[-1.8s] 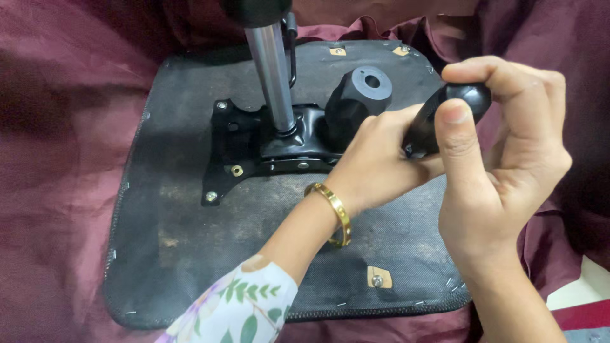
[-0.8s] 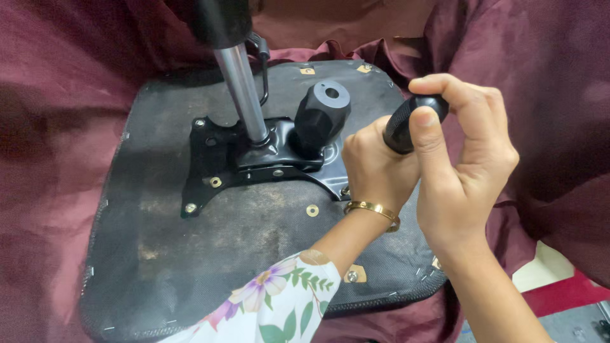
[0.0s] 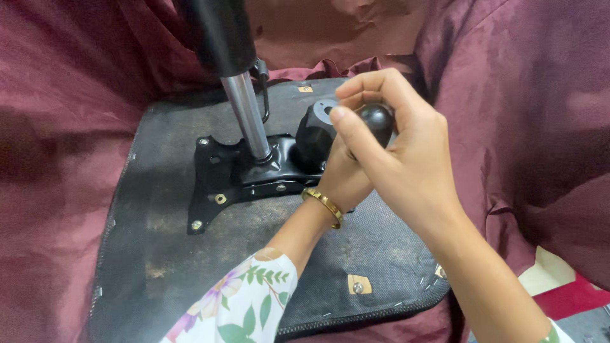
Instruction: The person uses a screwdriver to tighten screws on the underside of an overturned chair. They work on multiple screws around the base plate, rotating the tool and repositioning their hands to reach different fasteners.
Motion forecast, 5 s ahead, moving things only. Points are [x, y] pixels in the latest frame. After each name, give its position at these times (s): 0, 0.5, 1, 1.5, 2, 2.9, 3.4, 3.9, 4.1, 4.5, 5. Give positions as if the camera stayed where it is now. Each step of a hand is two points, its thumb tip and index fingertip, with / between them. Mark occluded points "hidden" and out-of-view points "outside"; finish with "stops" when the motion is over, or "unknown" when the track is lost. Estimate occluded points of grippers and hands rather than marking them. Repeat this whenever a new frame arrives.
black-handled screwdriver: [366, 135] [364, 139] [369, 143] [376, 160] [360, 161] [365, 163] [371, 160] [381, 156] [365, 160] [353, 147] [357, 159]
left hand: [395, 146]/[387, 118] [398, 162]/[393, 139] [394, 153]/[383, 144] [407, 147]/[389, 146] [396, 154]/[384, 162] [394, 163]/[379, 171] [390, 160]/[382, 166] [395, 152]/[384, 153] [391, 155]/[382, 153] [393, 154]/[383, 150] [391, 150]/[382, 154]
right hand: [342, 118]/[351, 102] [371, 64]/[345, 90] [325, 107]/[341, 159] [353, 100]/[349, 122] [355, 85]/[341, 106] [365, 78]/[344, 97] [371, 74]/[352, 96] [383, 66]/[364, 93] [350, 84]/[335, 107] [320, 86]/[303, 94] [363, 59]/[347, 65]

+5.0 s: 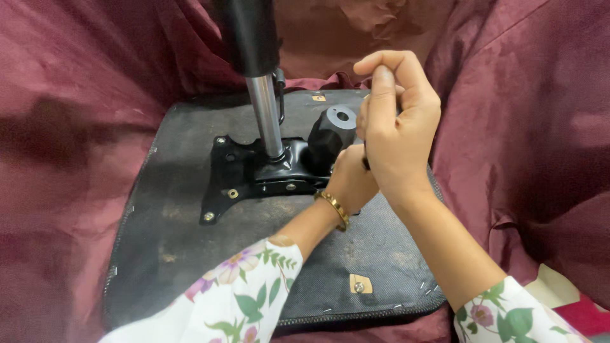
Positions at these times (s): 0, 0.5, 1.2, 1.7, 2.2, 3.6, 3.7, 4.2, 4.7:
black-handled screwdriver: [367, 161] [372, 153] [360, 150] [365, 144] [372, 172] [393, 154] [394, 154] [400, 162] [390, 163]
left hand: [397, 157]/[389, 160] [404, 153]/[396, 160] [399, 156]/[389, 147] [394, 161]/[389, 159] [384, 172]/[373, 167] [415, 152]/[402, 158] [415, 152]/[401, 157] [407, 159]/[397, 166] [412, 154]/[401, 155]
right hand: [378, 71]/[364, 76] [380, 84]/[365, 82] [357, 68]/[341, 81] [366, 62]/[351, 74] [340, 126]/[325, 146] [409, 101]/[396, 113] [409, 100]/[398, 114] [409, 114]/[405, 131] [379, 94]/[391, 132]

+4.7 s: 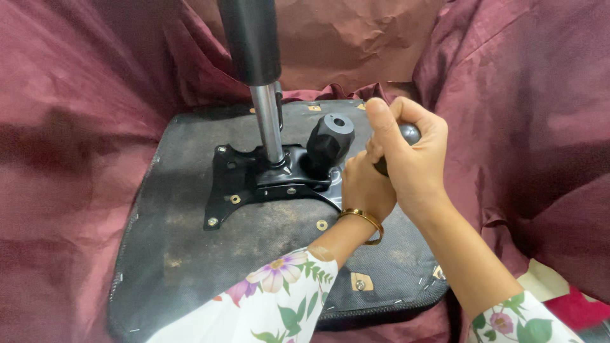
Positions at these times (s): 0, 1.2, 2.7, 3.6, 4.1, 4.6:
black-handled screwdriver: [384, 164] [375, 161] [354, 169] [374, 161] [377, 161] [386, 160]
left hand: [404, 156]/[393, 158] [389, 171]/[382, 155] [369, 172]/[359, 153] [384, 180]/[380, 144] [386, 177]/[377, 157] [389, 175]/[377, 159]
right hand: [372, 99]/[384, 134] [394, 76]/[383, 119] [351, 87]/[345, 94] [381, 80]/[373, 86] [380, 82]/[371, 91] [384, 86]/[375, 97]

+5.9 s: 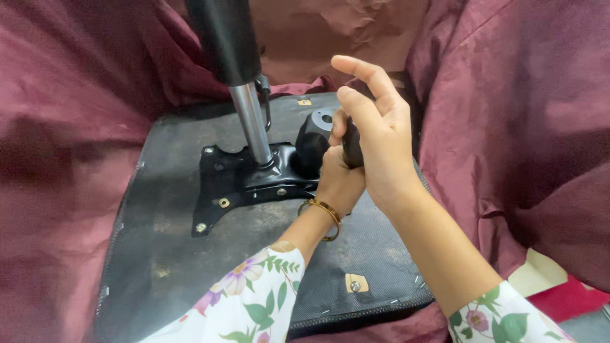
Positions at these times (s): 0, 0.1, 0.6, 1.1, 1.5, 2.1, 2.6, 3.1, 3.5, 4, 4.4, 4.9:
black-handled screwdriver: [353, 151] [359, 148] [364, 154] [365, 139] [370, 133] [361, 140] [369, 136] [383, 112] [377, 118] [368, 114] [365, 131] [368, 112]
left hand: [374, 160]/[376, 168] [377, 160]/[378, 167] [380, 160]/[371, 159] [396, 134]/[376, 112] [390, 136]/[382, 116] [382, 145]/[384, 149] [393, 151]/[390, 157] [401, 147]/[378, 128] [393, 144]/[382, 148] [383, 140]/[377, 148] [387, 145]/[374, 157] [400, 115]/[378, 95]
right hand: [344, 96]/[337, 68] [352, 84]/[339, 61] [378, 75]/[362, 103] [353, 89]/[357, 110] [349, 82]/[358, 108] [349, 70]/[358, 110] [378, 59]/[375, 106] [368, 76]/[378, 95] [363, 83]/[373, 99] [352, 85]/[363, 95] [361, 123]/[365, 89] [349, 117]/[367, 81]

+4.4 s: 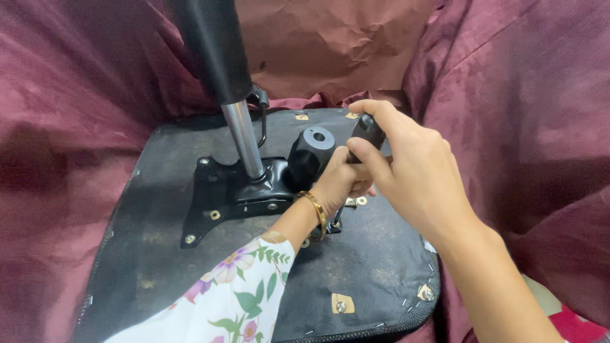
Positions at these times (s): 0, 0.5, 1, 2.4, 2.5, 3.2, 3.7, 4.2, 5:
black-handled screwdriver: [358, 151] [362, 132] [365, 139] [362, 155] [360, 156] [353, 139] [349, 148] [357, 140] [348, 135]
left hand: [381, 165]/[368, 176] [395, 136]/[374, 115] [398, 152]/[388, 129] [396, 150]/[363, 127] [392, 145]/[366, 135] [375, 144]/[373, 151] [377, 155]/[379, 151] [393, 141]/[384, 126] [373, 146]/[373, 138]
right hand: [353, 144]/[358, 110] [341, 138]/[360, 103] [342, 131]/[366, 112] [350, 138]/[364, 114] [343, 136]/[359, 112] [325, 136]/[350, 114] [350, 151]/[348, 113] [342, 135]/[363, 109] [326, 135]/[351, 110]

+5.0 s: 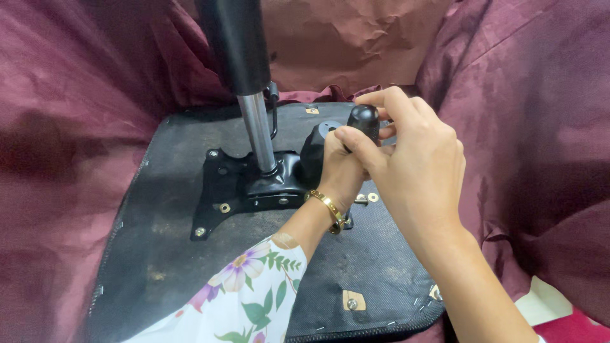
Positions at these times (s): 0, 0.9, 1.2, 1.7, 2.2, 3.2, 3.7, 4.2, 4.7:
black-handled screwdriver: [361, 131] [386, 167] [374, 167] [381, 155] [381, 154] [369, 160] [359, 155] [371, 157] [374, 161]
left hand: [384, 143]/[384, 134] [410, 169]/[396, 155] [403, 181]/[390, 181] [404, 152]/[393, 161] [398, 150]/[392, 159] [394, 175]/[390, 178] [389, 154]/[378, 168] [398, 168]/[393, 175] [396, 153]/[383, 170]
right hand: [341, 130]/[367, 105] [383, 74]/[373, 123] [367, 75]/[370, 137] [366, 64]/[375, 120] [359, 70]/[376, 123] [355, 75]/[357, 132] [358, 79]/[344, 115] [372, 66]/[370, 114] [372, 73]/[375, 119]

